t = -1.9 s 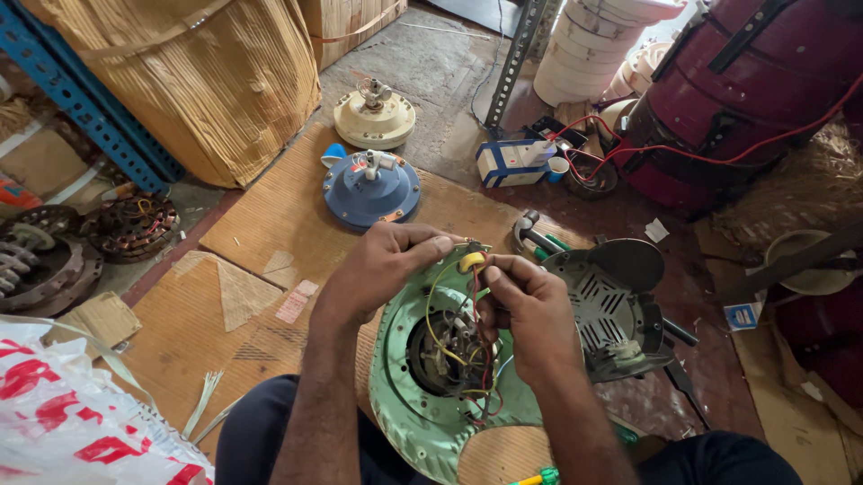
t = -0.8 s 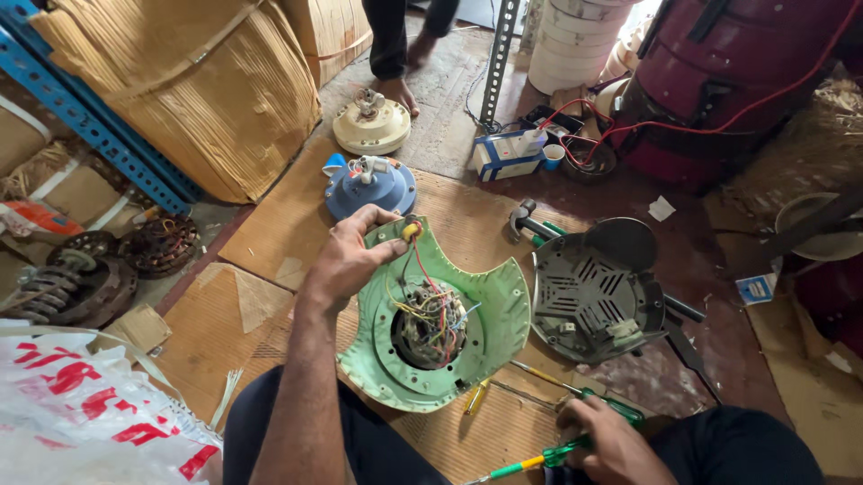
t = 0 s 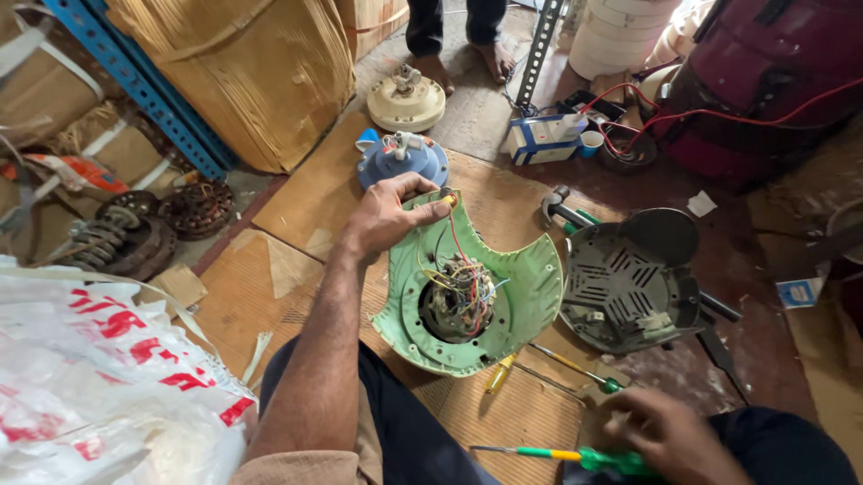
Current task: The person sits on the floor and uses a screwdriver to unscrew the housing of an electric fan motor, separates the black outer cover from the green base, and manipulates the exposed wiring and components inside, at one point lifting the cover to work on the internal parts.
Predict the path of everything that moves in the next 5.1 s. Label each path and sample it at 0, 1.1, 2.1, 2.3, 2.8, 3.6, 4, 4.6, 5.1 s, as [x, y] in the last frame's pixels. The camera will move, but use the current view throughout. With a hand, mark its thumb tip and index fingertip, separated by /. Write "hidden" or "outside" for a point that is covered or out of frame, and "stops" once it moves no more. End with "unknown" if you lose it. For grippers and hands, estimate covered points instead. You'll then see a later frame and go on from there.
green screwdriver with yellow band: [580, 458] [656, 400] [571, 290] [567, 285] [557, 286] [558, 284] [557, 285] [557, 285] [538, 284]
left hand: [448, 209]/[439, 197] [455, 211]/[454, 188] stops
right hand: [616, 436]/[606, 410] [690, 406]/[680, 381] [593, 287]/[621, 247] [586, 281]/[610, 242] [565, 279]/[596, 246] [560, 264]/[590, 253] [557, 268]/[587, 258] [554, 270]/[593, 259] [539, 288]/[550, 267]

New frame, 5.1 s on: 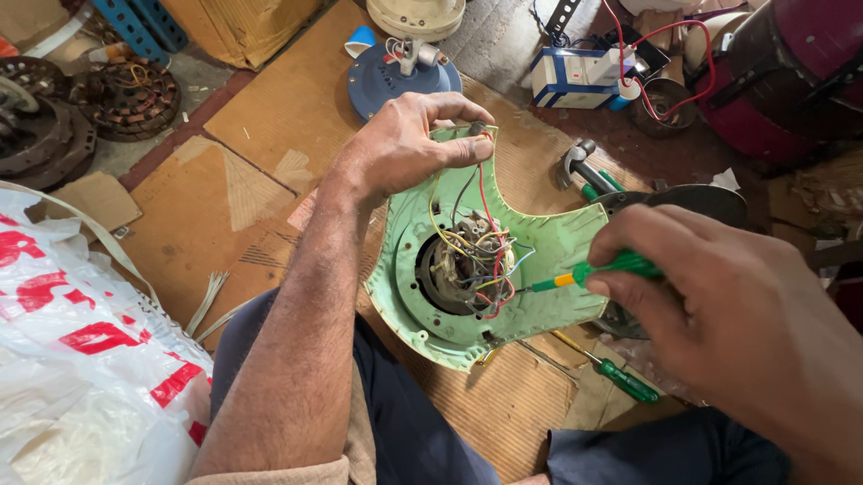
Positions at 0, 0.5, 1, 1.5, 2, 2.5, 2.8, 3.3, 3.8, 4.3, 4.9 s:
green motor housing with wires: [477, 263] [478, 263] [480, 262] [480, 262] [479, 262] [482, 261] [494, 273] [508, 293] [525, 314] [522, 326] [529, 343]
green screwdriver with yellow band: [591, 275] [608, 277] [629, 276] [617, 281] [603, 283] [719, 364] [655, 480] [680, 426] [679, 423] stops
left hand: [490, 151]/[488, 122] [490, 151]/[488, 122] [491, 150]/[489, 122] [492, 151]/[490, 122] [489, 152]/[488, 123] [491, 151]/[490, 123] [505, 168]/[503, 134] [541, 179]/[527, 151] [570, 208]/[563, 170] [550, 223]/[547, 191] [533, 252]/[540, 216]
right hand: [597, 284]/[614, 258] [617, 279]/[641, 261] [638, 282]/[639, 257] [623, 289]/[631, 264] [607, 293]/[607, 272] [684, 336]/[710, 329] [718, 389]/[735, 396] [706, 408]/[721, 417] [708, 407]/[729, 411] [705, 409]/[723, 403] [702, 408]/[718, 397]

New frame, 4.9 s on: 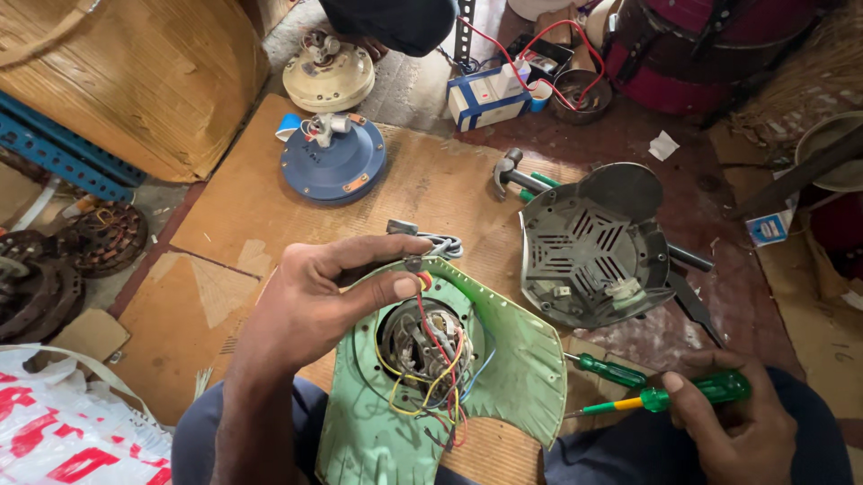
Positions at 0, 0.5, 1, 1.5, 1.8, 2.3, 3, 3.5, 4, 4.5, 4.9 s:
green motor housing with wires: [431, 369] [439, 369] [440, 367] [431, 368] [425, 364] [436, 352] [437, 356] [422, 354] [417, 321] [415, 314] [414, 312]
green screwdriver with yellow band: [657, 399] [656, 397] [659, 396] [669, 390] [669, 390] [656, 396] [661, 396] [676, 383] [675, 382] [664, 391] [664, 389]
left hand: [411, 286]/[420, 250] [421, 289]/[429, 253] [425, 286]/[427, 251] [431, 269]/[436, 236] [425, 274]/[431, 239] [403, 266]/[413, 233] [413, 265]/[422, 233] [410, 249]/[420, 216] [378, 216]/[386, 191] [367, 208]/[375, 187] [365, 207]/[373, 189]
right hand: [677, 378]/[693, 362] [676, 374]/[692, 360] [679, 376]/[699, 365] [686, 367]/[708, 363] [686, 362]/[704, 359] [679, 375]/[702, 364] [678, 373]/[700, 367] [691, 350]/[713, 351] [695, 353]/[719, 354] [687, 364]/[709, 360] [688, 359]/[712, 351]

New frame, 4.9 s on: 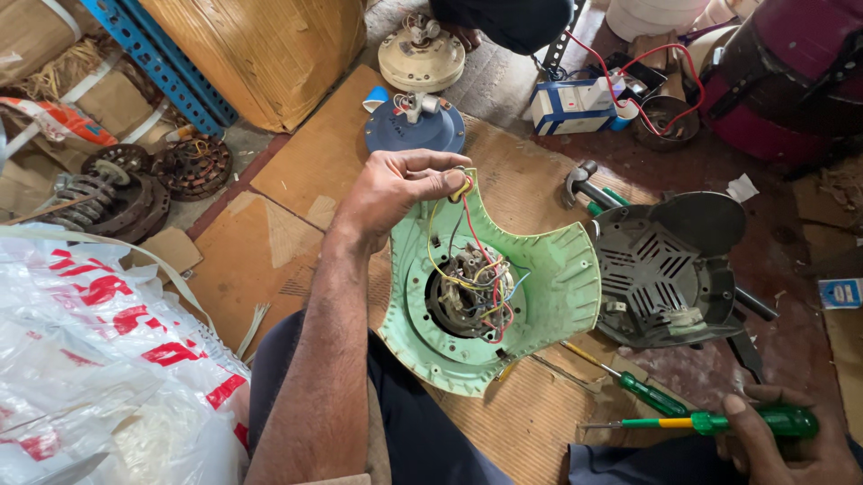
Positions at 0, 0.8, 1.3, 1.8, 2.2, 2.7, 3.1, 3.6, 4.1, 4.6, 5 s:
green motor housing with wires: [481, 288] [477, 280] [476, 266] [479, 277] [480, 278] [483, 279] [478, 281] stops
green screwdriver with yellow band: [703, 423] [697, 416] [687, 414] [675, 411] [665, 408] [658, 405] [715, 410] [701, 417] [688, 403] [690, 400] [666, 399]
left hand: [460, 180]/[467, 166] [433, 137]/[449, 160] [445, 161]/[451, 158] [443, 160]/[455, 154] [454, 157]/[463, 157] [455, 160]/[460, 159] [447, 161]/[456, 163] stops
right hand: [736, 399]/[763, 397] [722, 381]/[744, 385] unknown

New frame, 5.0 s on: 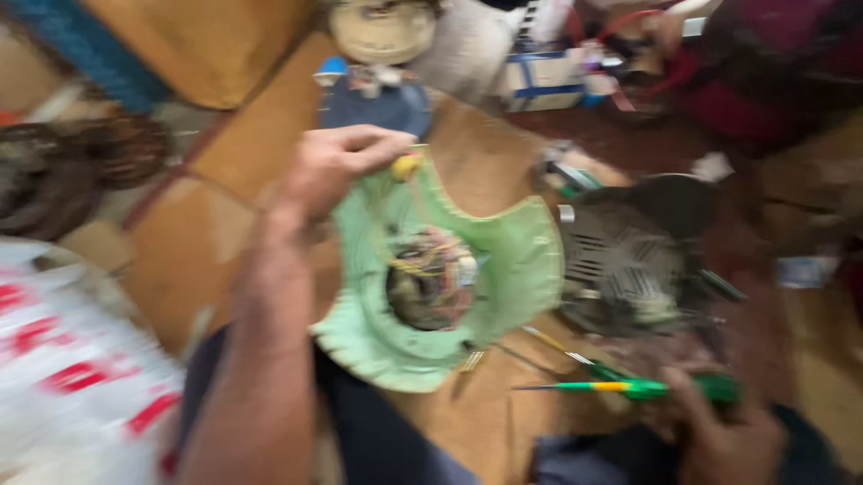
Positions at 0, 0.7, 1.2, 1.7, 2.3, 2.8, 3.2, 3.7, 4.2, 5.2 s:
green motor housing with wires: [436, 273] [430, 280] [435, 275] [429, 279] [434, 274] [434, 270] [430, 286] [424, 289] [429, 290] [424, 282]
green screwdriver with yellow band: [634, 388] [618, 397] outside stops
left hand: [399, 144]/[407, 142] [396, 146]/[404, 144] [402, 142]/[411, 141] [401, 142]/[410, 144] [403, 143]/[410, 145] [392, 140]/[395, 135] [411, 227]/[433, 206] [415, 280]/[453, 263] [440, 261]/[451, 241] [429, 194]/[415, 199]
right hand: [676, 382]/[676, 379] [627, 397]/[632, 382] [599, 384]/[603, 368] [480, 250]/[463, 240] [493, 303]/[493, 277] [485, 368]/[488, 320] [477, 384]/[474, 353] [484, 376]/[487, 334] [495, 371]/[498, 335] [491, 292]/[499, 273]

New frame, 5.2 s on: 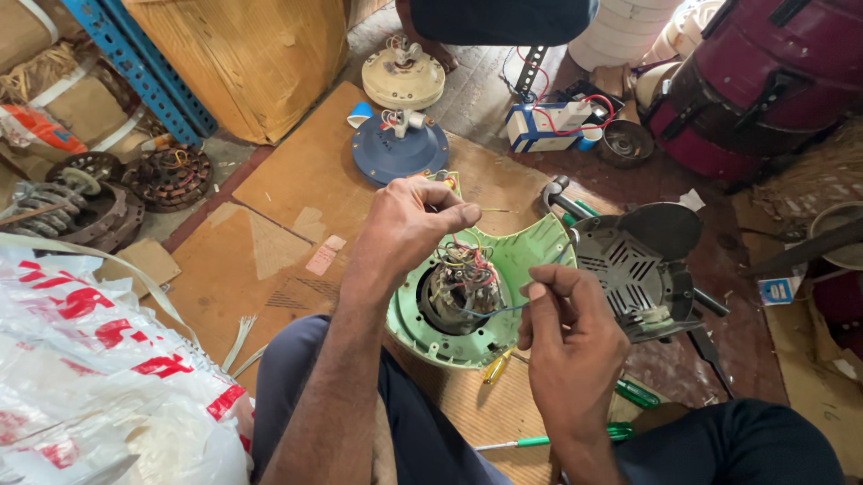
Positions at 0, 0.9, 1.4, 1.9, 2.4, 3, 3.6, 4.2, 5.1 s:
left hand: [476, 211]/[460, 216] [476, 210]/[476, 213] [472, 206]/[476, 204] [474, 207]/[476, 205] [476, 204]/[478, 202] [482, 213]/[483, 204] [494, 240]/[493, 233] [514, 254]/[526, 236] [516, 221]/[517, 213]
right hand: [533, 288]/[538, 273] [533, 246]/[538, 243] [529, 270]/[533, 259] [509, 311]/[508, 268] [528, 266]/[525, 263] [545, 261]/[541, 260] [551, 256]/[550, 249] [531, 255]/[528, 258] [550, 301]/[550, 285]

